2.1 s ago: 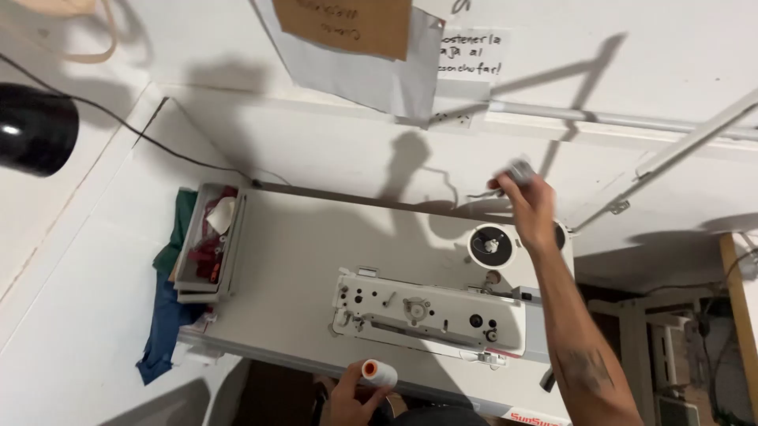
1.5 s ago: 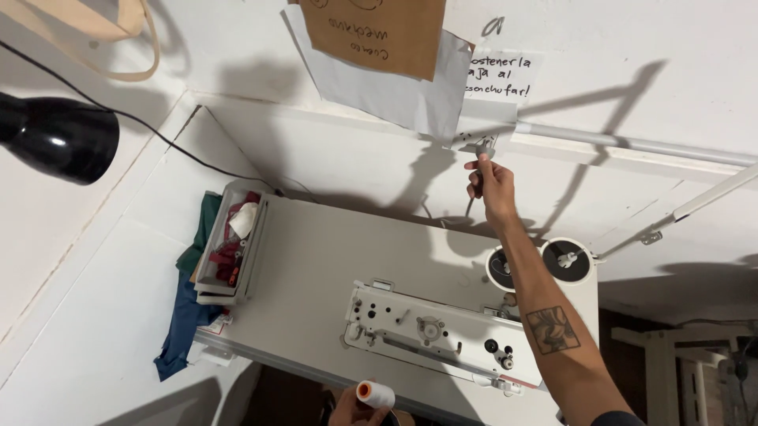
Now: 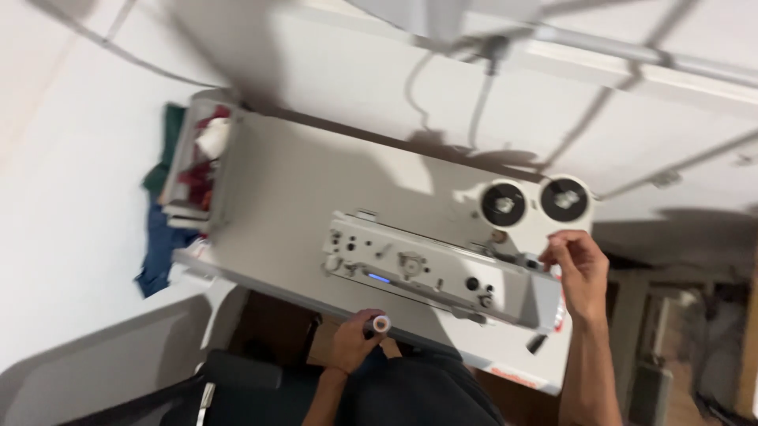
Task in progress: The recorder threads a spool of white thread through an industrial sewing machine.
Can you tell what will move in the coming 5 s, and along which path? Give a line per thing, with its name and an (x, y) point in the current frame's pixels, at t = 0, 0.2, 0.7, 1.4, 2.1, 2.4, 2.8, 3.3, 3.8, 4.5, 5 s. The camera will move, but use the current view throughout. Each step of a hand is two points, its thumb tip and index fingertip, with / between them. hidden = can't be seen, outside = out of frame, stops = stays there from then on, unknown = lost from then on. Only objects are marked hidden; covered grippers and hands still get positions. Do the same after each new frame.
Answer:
white thread spool: (379, 324) (336, 307) (312, 276) (287, 250) stops
black lamp cord with white plug and inline switch: (195, 83) (195, 83) (178, 111) (266, 109) (257, 197) (229, 199) (246, 184) (261, 106) (256, 105) (243, 115) (241, 117)
left hand: (384, 332)/(382, 313) (346, 313)/(336, 300) (323, 282)/(308, 263) (326, 145)/(338, 171) (114, 175)/(132, 187) (54, 179)/(76, 185) (197, 126)/(220, 133) (209, 74)/(232, 83) (226, 86)/(245, 96) (219, 109)/(239, 119) (251, 125)/(268, 130)
right hand: (557, 241)/(554, 242) (423, 212)/(415, 201) (226, 155)/(239, 149) (373, 120)/(365, 135) (442, 154)/(443, 163) (451, 178)/(439, 186) (422, 112)/(416, 108) (447, 85)/(440, 95) (451, 85)/(423, 83) (467, 70)/(440, 79) (469, 70)/(436, 77)

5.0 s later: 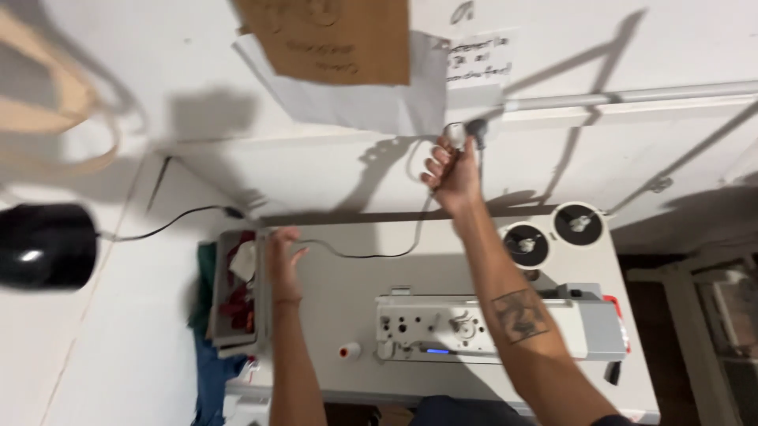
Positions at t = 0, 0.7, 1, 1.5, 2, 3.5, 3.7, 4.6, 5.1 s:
black lamp cord with white plug and inline switch: (332, 248) (324, 343) (324, 343) (356, 314) (469, 256) (483, 55) (488, 61) (476, 100) (464, 114)
left hand: (279, 239)/(293, 238) (291, 253)/(291, 239) (291, 357)/(292, 329) (338, 292)/(331, 280) (381, 239)/(373, 222) (407, 82)/(397, 84) (431, 96)/(406, 88) (465, 216)/(448, 204) (425, 320)/(408, 314)
right hand: (472, 135)/(446, 149) (443, 241)/(461, 213) (494, 312)/(489, 298) (492, 314)/(484, 307) (515, 278)/(506, 271) (624, 39)/(631, 10) (626, 38)/(631, 9) (641, 29)/(638, 5) (664, 99)/(669, 76)

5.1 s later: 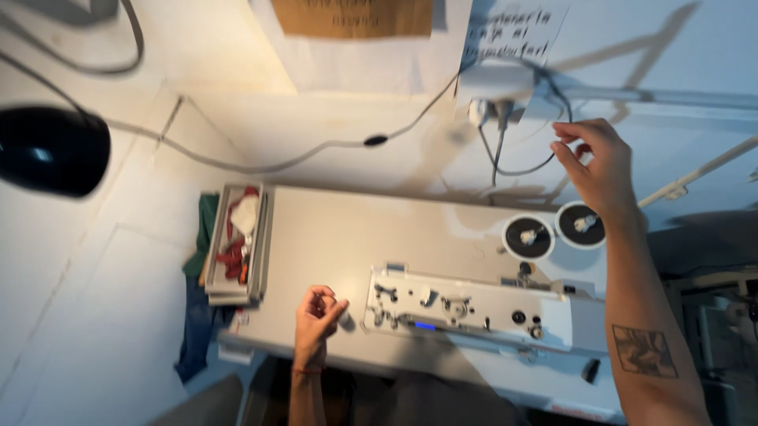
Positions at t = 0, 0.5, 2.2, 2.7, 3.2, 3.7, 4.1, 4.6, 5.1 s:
white thread spool: (345, 319) (345, 319) (345, 319) (364, 298) (412, 413) (451, 410) (594, 233) (564, 212) (564, 212)
left hand: (348, 306)/(335, 298) (366, 376)/(354, 371) (336, 418)/(328, 409) (369, 335)/(357, 313) outside/(416, 425) outside (582, 270)/(587, 250) (557, 239)/(587, 197) (630, 249)/(632, 240)
right hand: (555, 144)/(559, 125) (537, 314)/(535, 300) (514, 393)/(527, 393) (481, 419)/(493, 407) outside/(422, 421) outside (611, 324)/(615, 326) (609, 236)/(614, 233) (634, 251)/(642, 248)

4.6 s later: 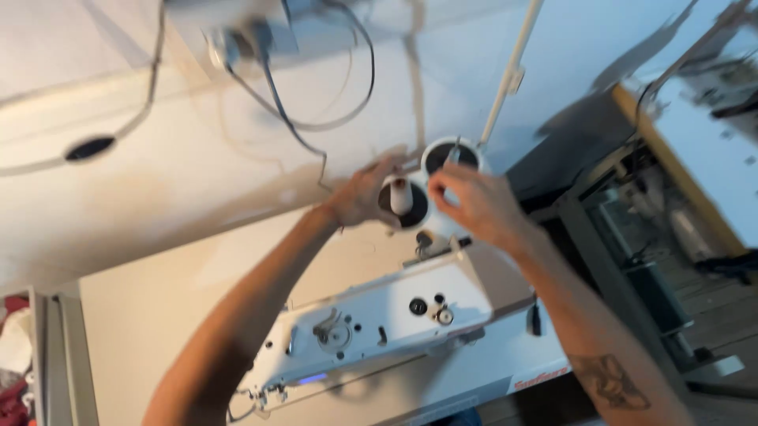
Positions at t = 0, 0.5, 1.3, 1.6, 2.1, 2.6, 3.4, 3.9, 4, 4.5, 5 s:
left hand: (401, 222)/(404, 163) (453, 200)/(450, 188) (439, 89)/(438, 77) (471, 42)/(470, 29) (502, 53)/(500, 32) (506, 52)/(509, 4) (479, 25)/(468, 11) outside outside (414, 25)/(406, 31) (328, 123)/(335, 135)
right hand: (434, 195)/(436, 189) (461, 198)/(466, 191) (541, 70)/(571, 14) (533, 41)/outside (644, 121)/(649, 83) (623, 57)/(638, 8) (482, 38)/(499, 23) (440, 23)/(440, 22) (438, 23)/(438, 24) (449, 57)/(466, 48) (483, 153)/(496, 148)

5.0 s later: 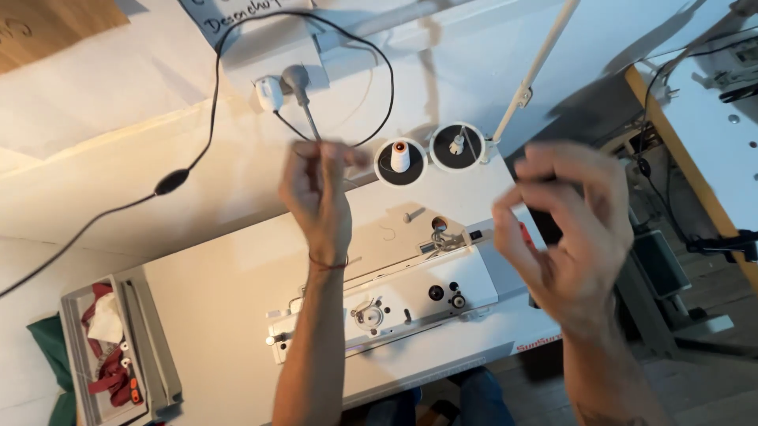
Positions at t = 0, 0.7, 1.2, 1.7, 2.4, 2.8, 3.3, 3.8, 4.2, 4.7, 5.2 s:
left hand: (331, 146)/(340, 154) (466, 419)/(471, 398) outside/(416, 422) (408, 360)/(403, 357) (375, 312)/(366, 307) (378, 311)/(367, 307) (380, 312)/(366, 306) (382, 311)/(374, 307) (383, 308)/(373, 304) (385, 308)/(379, 311) (390, 328)/(383, 331)
right hand: (498, 202)/(512, 199) (465, 418)/(481, 410) outside (424, 350)/(426, 347) (397, 299)/(401, 299) (396, 297)/(402, 296) (396, 301)/(400, 297) (393, 302)/(397, 299) (395, 302)/(397, 297) (393, 301)/(394, 294) (400, 326)/(399, 327)

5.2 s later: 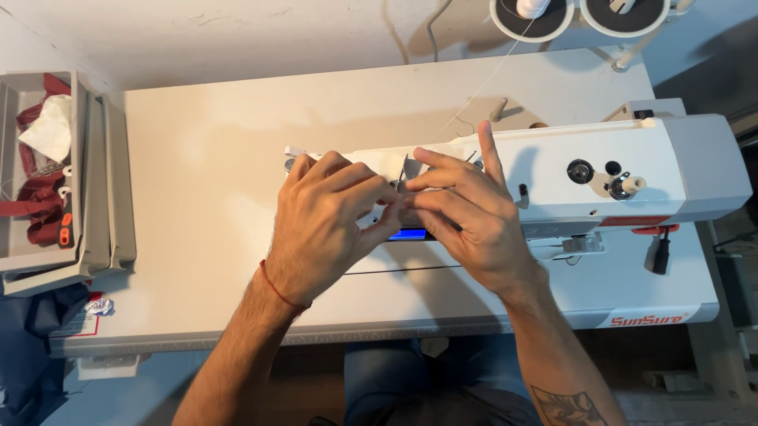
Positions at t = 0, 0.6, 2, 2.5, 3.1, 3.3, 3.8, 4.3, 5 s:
left hand: (397, 206)/(385, 205) (385, 197)/(377, 189) (394, 200)/(386, 185) (396, 201)/(389, 184) (391, 264)/(381, 257) (421, 306)/(407, 308) (473, 389)/(480, 376) (460, 372)/(483, 356) (468, 346)/(488, 337)
right hand: (411, 214)/(411, 212) (418, 197)/(420, 197) (418, 198)/(416, 195) (415, 199)/(413, 196) (442, 237)/(450, 227) (458, 283)/(457, 269) (460, 338)/(455, 325) (512, 362)/(509, 347) (656, 244)/(669, 242)

